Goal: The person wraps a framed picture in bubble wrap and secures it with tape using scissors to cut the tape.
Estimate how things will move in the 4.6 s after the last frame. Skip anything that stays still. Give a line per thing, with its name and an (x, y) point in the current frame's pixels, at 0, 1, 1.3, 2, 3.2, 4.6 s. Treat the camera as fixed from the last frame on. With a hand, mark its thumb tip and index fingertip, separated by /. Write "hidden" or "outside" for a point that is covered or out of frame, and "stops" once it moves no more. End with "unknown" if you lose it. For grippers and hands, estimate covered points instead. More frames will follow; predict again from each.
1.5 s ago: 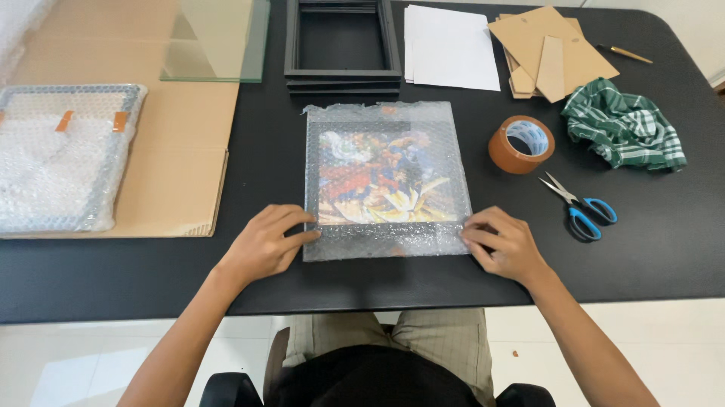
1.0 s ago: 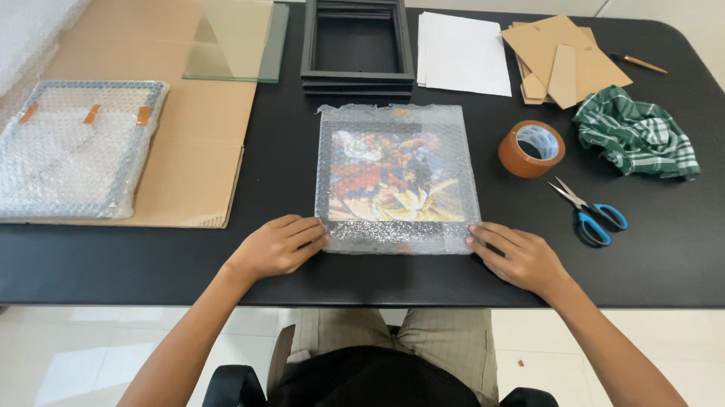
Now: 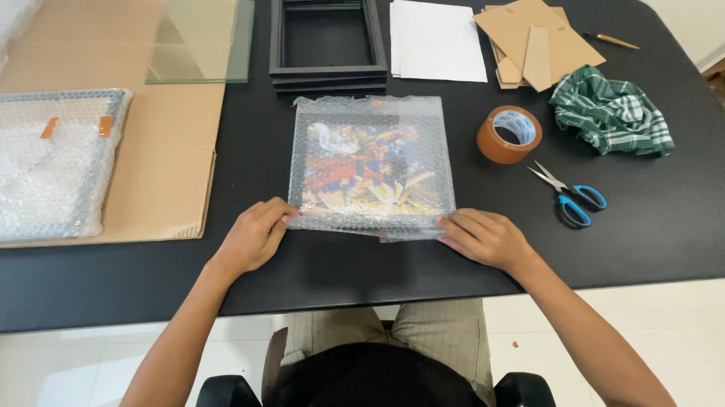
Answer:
left hand: (286, 217)/(296, 217) (386, 235)/(380, 234) (393, 220)/(381, 202) (386, 229)/(379, 241) (387, 215)/(385, 224) (468, 158)/(467, 144)
right hand: (440, 235)/(440, 224) (415, 242)/(426, 225) (387, 108)/(380, 101) (368, 109)/(367, 112) (366, 107)/(366, 99) (490, 156)/(500, 135)

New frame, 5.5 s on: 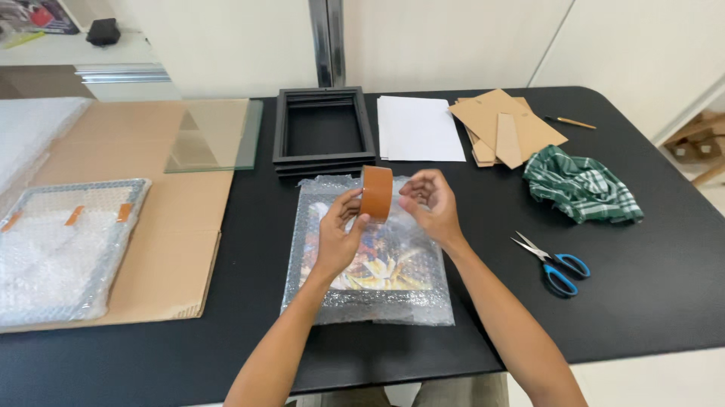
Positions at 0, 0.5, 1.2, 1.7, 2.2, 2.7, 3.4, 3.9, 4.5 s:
brown packing tape roll: (376, 192) (380, 204) (372, 207) (376, 206) (380, 203) (374, 199) stops
left hand: (369, 214)/(360, 187) (373, 221)/(365, 187) (361, 210)/(345, 183) (366, 219)/(348, 185) (380, 235)/(367, 188) (384, 237)/(374, 195) (386, 236)/(377, 197) (383, 240)/(372, 206) (387, 243)/(373, 208)
right hand: (398, 199)/(411, 176) (388, 228)/(404, 186) (381, 240)/(404, 188) (387, 237)/(406, 187) (392, 227)/(399, 207) (394, 223)/(402, 215) (393, 223)/(397, 220) (393, 225)/(395, 227) (410, 218)/(411, 209)

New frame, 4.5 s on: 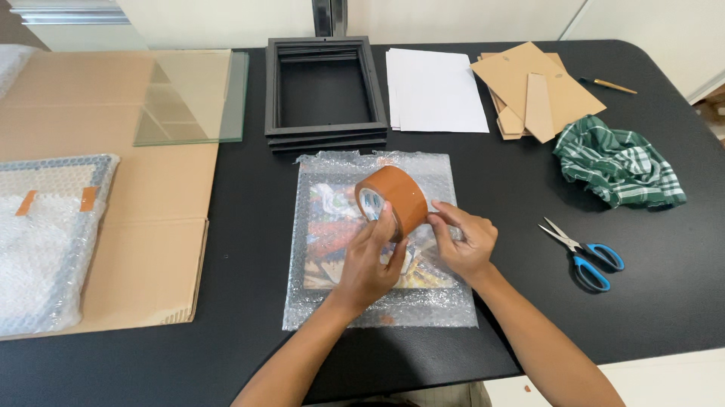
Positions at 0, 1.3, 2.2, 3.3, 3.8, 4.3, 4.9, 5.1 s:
brown packing tape roll: (391, 201) (391, 208) (412, 222) (517, 226) (524, 226) (545, 246) (545, 254) (549, 254)
blue-handled scissors: (582, 253) (582, 253) (582, 253) (582, 253) (582, 253) (580, 258) (635, 258) (630, 277)
left hand: (402, 241)/(388, 204) (407, 243)/(374, 204) (415, 245)/(418, 204) (530, 196)/(521, 197) (535, 198)/(523, 199) (556, 217)/(547, 218) (564, 227)/(559, 225) (560, 250)/(564, 228)
right hand: (432, 213)/(433, 203) (424, 216)/(427, 216) (437, 224)/(437, 221) (556, 202)/(549, 204) (561, 198)/(552, 204) (598, 272)/(595, 247) (649, 282)/(643, 260) (640, 307)/(637, 276)

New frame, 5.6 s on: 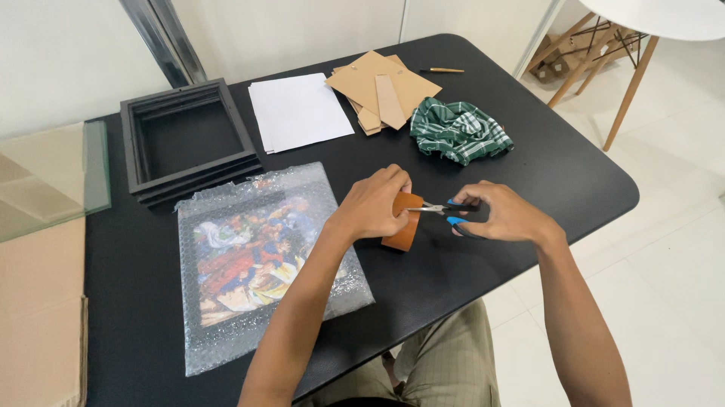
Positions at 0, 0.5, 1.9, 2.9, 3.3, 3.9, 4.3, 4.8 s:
brown packing tape roll: (401, 222) (402, 221) (401, 223) (406, 226) (407, 226) (405, 223) (393, 220) (370, 187)
small cut strip of brown tape: hidden hidden hidden hidden hidden (424, 181) (413, 174) (357, 163)
left hand: (407, 217)/(406, 196) (406, 217)/(404, 198) (409, 199)/(407, 201) (411, 193)/(408, 201) (411, 195)/(408, 202) (418, 217)/(405, 170) (403, 238)/(383, 183) (285, 244)/(287, 239)
right hand: (457, 231)/(453, 212) (453, 224)/(448, 211) (457, 227)/(465, 206) (419, 196)/(414, 199) (421, 197)/(419, 200) (432, 185)/(430, 184) (396, 214)/(422, 184) (364, 198)/(368, 169)

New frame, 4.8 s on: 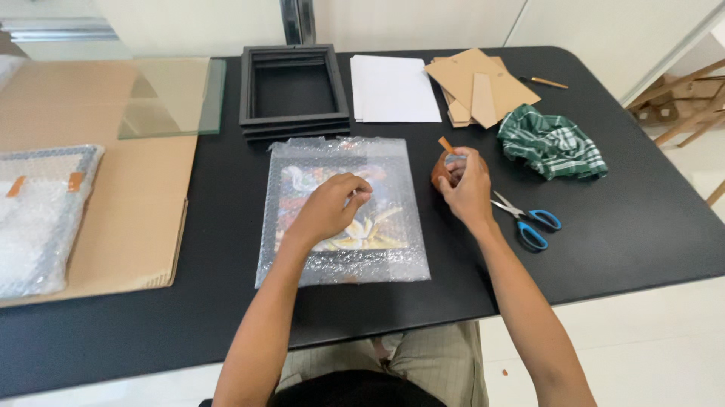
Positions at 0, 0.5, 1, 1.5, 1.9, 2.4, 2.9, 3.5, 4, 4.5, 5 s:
small cut strip of brown tape: (446, 145) (344, 245) (345, 245) (350, 248) (343, 261) (342, 256) (338, 254) (342, 256) (344, 254) (343, 253) (343, 248)
left hand: (367, 198)/(369, 194) (334, 284)/(324, 273) (327, 266)/(329, 256) (332, 255)/(332, 255) (333, 254)/(330, 253) (332, 252)/(332, 254) (331, 252)/(333, 252) (332, 250)/(333, 250) (332, 250)/(331, 253) (331, 250)/(326, 256) (331, 250)/(324, 257)
right hand: (442, 180)/(456, 153) (363, 281)/(357, 243) (360, 270)/(357, 247) (355, 241)/(359, 238) (343, 258)/(351, 249) (343, 251)/(344, 245) (340, 248)/(347, 249) (341, 250)/(345, 248) (348, 249)/(347, 242) (341, 243)/(339, 247) (336, 230)/(333, 233)

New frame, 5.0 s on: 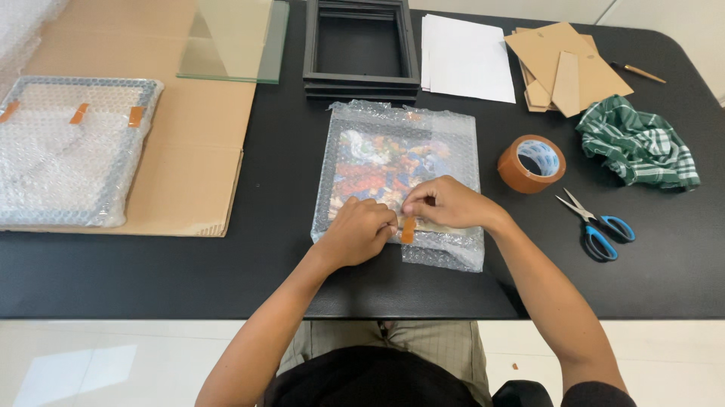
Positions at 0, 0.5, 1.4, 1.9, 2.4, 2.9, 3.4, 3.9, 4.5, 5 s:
brown packing tape roll: (531, 164) (531, 164) (531, 164) (531, 164) (531, 164) (527, 152) (513, 160) (515, 163) (520, 165) (520, 177)
left hand: (393, 230)/(384, 236) (393, 231)/(398, 209) (398, 230)/(402, 223) (397, 232)/(403, 203) (413, 222)/(415, 199) (521, 176)/(515, 129) (510, 170)/(517, 150) (514, 173)/(518, 154) (515, 160)/(517, 151) (527, 161)/(516, 160)
right hand: (405, 211)/(399, 213) (419, 240)/(418, 241) (413, 254)/(416, 239) (406, 234)/(405, 224) (457, 214)/(455, 197) (522, 168)/(529, 155) (506, 181)/(513, 167) (533, 161)/(539, 143) (538, 161)/(538, 164) (548, 166)/(544, 170)

